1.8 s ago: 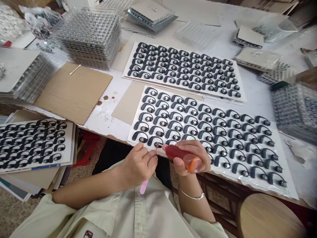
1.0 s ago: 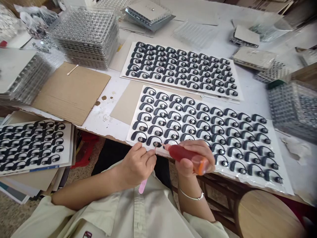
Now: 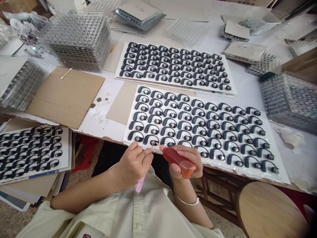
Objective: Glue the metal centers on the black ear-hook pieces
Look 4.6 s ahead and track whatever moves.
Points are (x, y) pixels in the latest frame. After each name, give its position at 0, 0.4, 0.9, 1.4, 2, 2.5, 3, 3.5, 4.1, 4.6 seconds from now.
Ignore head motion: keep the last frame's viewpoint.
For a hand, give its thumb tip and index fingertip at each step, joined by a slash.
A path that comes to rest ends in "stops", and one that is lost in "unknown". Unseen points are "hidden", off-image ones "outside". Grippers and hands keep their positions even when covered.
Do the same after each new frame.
red glue bottle: (177, 161) (180, 163) (180, 164) (180, 165) (181, 164) (181, 163) (183, 163) (178, 163) (174, 166) (175, 154)
pink tweezers: (141, 182) (140, 181) (138, 175) (137, 169) (136, 167) (132, 164) (118, 158) (124, 161) (126, 161) (130, 160)
left hand: (151, 154)/(152, 156) (151, 154)/(153, 156) (148, 153)/(152, 155) (146, 153)/(151, 155) (147, 152)/(151, 154) (145, 152)/(148, 153) (132, 144)/(134, 143) (139, 147)/(142, 147) (140, 148)/(142, 149) (143, 145)/(146, 145)
right hand: (170, 164)/(181, 152) (172, 165)/(185, 157) (173, 167)/(183, 157) (173, 168)/(182, 158) (174, 167)/(184, 156) (174, 165)/(183, 155) (180, 165)/(184, 155) (171, 167)/(180, 156) (166, 173)/(173, 160) unknown

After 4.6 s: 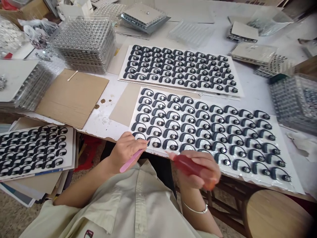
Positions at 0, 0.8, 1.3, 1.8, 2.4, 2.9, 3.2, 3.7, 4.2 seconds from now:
red glue bottle: (177, 156) (180, 137) (177, 137) (178, 138) (179, 137) (181, 138) (190, 141) (181, 146) (179, 146)
pink tweezers: (132, 161) (144, 166) stops
left hand: (145, 147)/(149, 147) (156, 142)/(155, 145) (155, 142)/(155, 144) (155, 142)/(154, 144) (155, 142)/(155, 144) (155, 142)/(155, 145) (154, 141)/(155, 144) stops

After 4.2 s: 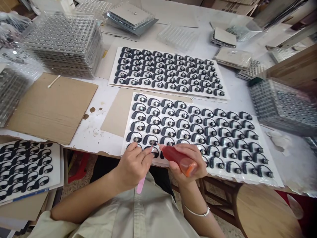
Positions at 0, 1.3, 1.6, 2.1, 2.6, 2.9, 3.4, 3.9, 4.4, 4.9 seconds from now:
red glue bottle: (178, 159) (180, 162) (180, 162) (180, 163) (180, 162) (180, 162) (178, 162) (174, 164) (244, 148) (200, 122)
pink tweezers: (141, 183) (140, 179) (138, 176) (138, 173) (138, 170) (136, 164) (134, 155) (133, 148) (132, 146) (135, 160)
left hand: (150, 154)/(153, 156) (148, 155)/(152, 155) (146, 154)/(152, 155) (145, 153)/(152, 155) (146, 152)/(151, 154) (145, 151)/(150, 153) (148, 148)/(148, 151) (147, 147)/(148, 148) (148, 144)/(149, 146) (151, 143)/(151, 143)
right hand: (168, 160)/(178, 148) (171, 161)/(180, 151) (171, 162)/(180, 152) (171, 163)/(179, 153) (170, 163)/(178, 153) (171, 163)/(179, 153) (170, 163)/(179, 153) (165, 164)/(173, 153) (261, 147)/(233, 141) (195, 119)/(192, 114)

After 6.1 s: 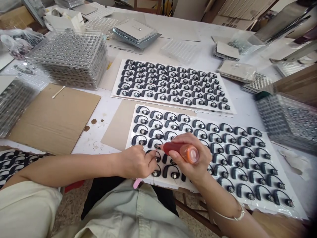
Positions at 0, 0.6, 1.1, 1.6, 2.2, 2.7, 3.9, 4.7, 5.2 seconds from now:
red glue bottle: (180, 151) (182, 151) (183, 150) (185, 151) (242, 175) (188, 170) stops
right hand: (168, 150)/(176, 142) (168, 149)/(177, 142) (170, 149)/(179, 143) (172, 148)/(181, 143) (222, 172)/(239, 153) (177, 166)/(187, 158) stops

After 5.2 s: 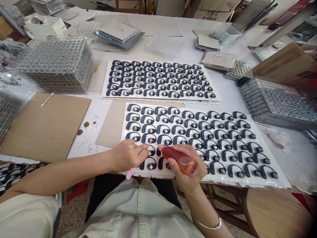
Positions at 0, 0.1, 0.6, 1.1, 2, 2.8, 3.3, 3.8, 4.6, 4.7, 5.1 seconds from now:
red glue bottle: (177, 158) (177, 158) (177, 158) (177, 159) (176, 159) (171, 160) (189, 160) (217, 108) (171, 129) stops
pink tweezers: (131, 172) (131, 172) (131, 171) (129, 161) (128, 151) (128, 151) (129, 146) (136, 156) (138, 162) stops
left hand: (144, 150)/(145, 152) (144, 150)/(145, 152) (145, 150)/(146, 151) (142, 145)/(146, 146) (138, 138)/(142, 139) (138, 138)/(142, 139) (139, 136)/(141, 137) (147, 138)/(150, 139) (148, 141)/(146, 142) stops
right hand: (168, 156)/(175, 148) (168, 156)/(175, 148) (168, 157)/(174, 148) (169, 157)/(174, 148) (167, 158)/(172, 148) (162, 160)/(167, 149) (184, 158)/(186, 150) (215, 105)/(205, 103) (161, 128)/(167, 123) (161, 128)/(166, 124) (159, 129)/(164, 125)

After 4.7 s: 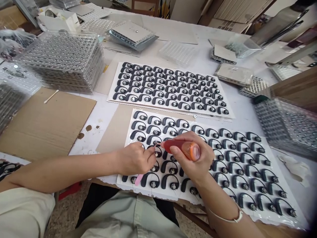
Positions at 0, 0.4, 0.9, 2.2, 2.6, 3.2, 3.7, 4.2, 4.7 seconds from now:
red glue bottle: (181, 149) (179, 149) (180, 149) (209, 147) (218, 172) (181, 166) (179, 165) (181, 165) (181, 167)
right hand: (170, 145)/(176, 141) (167, 145)/(174, 142) (168, 145)/(175, 142) (193, 144)/(195, 140) (201, 170)/(210, 155) (169, 162)/(178, 154) (168, 161)/(176, 152) (171, 161)/(179, 154) (171, 162)/(179, 156)

